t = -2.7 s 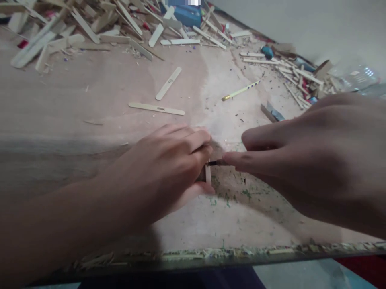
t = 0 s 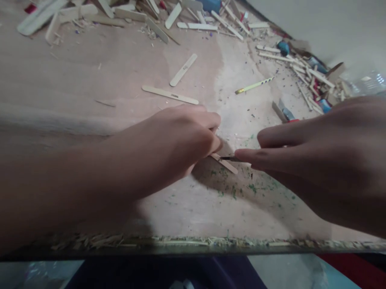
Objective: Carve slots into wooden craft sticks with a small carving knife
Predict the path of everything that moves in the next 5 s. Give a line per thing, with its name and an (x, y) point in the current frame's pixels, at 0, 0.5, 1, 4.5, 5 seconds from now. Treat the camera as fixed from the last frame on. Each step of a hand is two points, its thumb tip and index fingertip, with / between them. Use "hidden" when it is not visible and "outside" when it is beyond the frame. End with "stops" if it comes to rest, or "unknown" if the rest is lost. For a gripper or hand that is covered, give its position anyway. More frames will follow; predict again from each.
small carving knife: (247, 161) (237, 160) (251, 164) stops

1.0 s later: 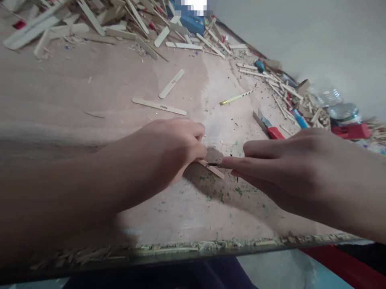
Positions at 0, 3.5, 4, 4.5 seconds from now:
left hand: (185, 152)/(186, 168) (174, 161)/(176, 174) (193, 155)/(181, 174) (177, 158)/(175, 175)
right hand: (255, 163)/(218, 164) (245, 170)/(232, 167) unknown

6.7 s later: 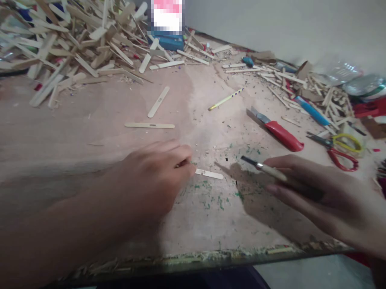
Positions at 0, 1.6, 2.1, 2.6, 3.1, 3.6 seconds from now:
small carving knife: (282, 177) (231, 176) (230, 175) (238, 173) (236, 174) (237, 176)
left hand: (177, 168)/(189, 176) (163, 181)/(184, 197) (179, 178)/(179, 199) (165, 186)/(179, 202) (169, 189)/(179, 203) (172, 180)/(183, 196)
right hand: (269, 189)/(260, 174) (226, 177)/(251, 202) (224, 171)/(249, 196) (221, 175)/(241, 193) (224, 172)/(246, 193) (228, 173)/(234, 192)

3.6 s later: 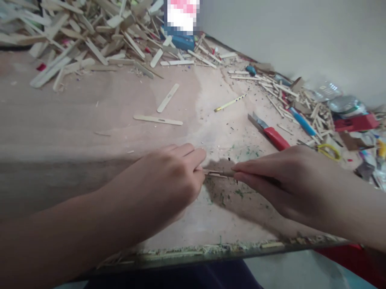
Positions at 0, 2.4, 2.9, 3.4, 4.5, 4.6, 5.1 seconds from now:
wooden craft stick: (208, 173) hidden hidden hidden (204, 144) stops
small carving knife: (241, 174) hidden hidden (236, 135) (234, 144) stops

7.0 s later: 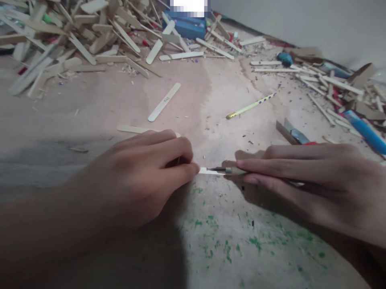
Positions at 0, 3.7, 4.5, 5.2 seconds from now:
wooden craft stick: (203, 170) (204, 181) stops
left hand: (185, 162)/(185, 179) (179, 164)/(173, 196) (174, 167)/(170, 200) (175, 167)/(171, 201)
right hand: (244, 175)/(224, 171) (241, 186)/(223, 186) unknown

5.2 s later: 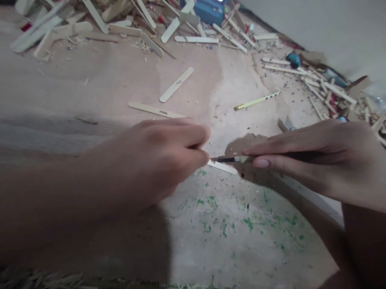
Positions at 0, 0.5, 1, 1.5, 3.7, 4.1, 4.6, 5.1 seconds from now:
wooden craft stick: (211, 163) (207, 157) (209, 156) (208, 156) (208, 161) (208, 161) (209, 161) (207, 156)
small carving knife: hidden (262, 156) (257, 161) (255, 162) hidden (252, 160) (255, 162) (259, 163)
left hand: (185, 147)/(178, 179) (197, 144)/(192, 160) (198, 145)/(189, 162) (197, 147)/(185, 165) (197, 138)/(186, 167) (196, 140)/(187, 165) (193, 142)/(193, 165) (213, 169)/(196, 192)

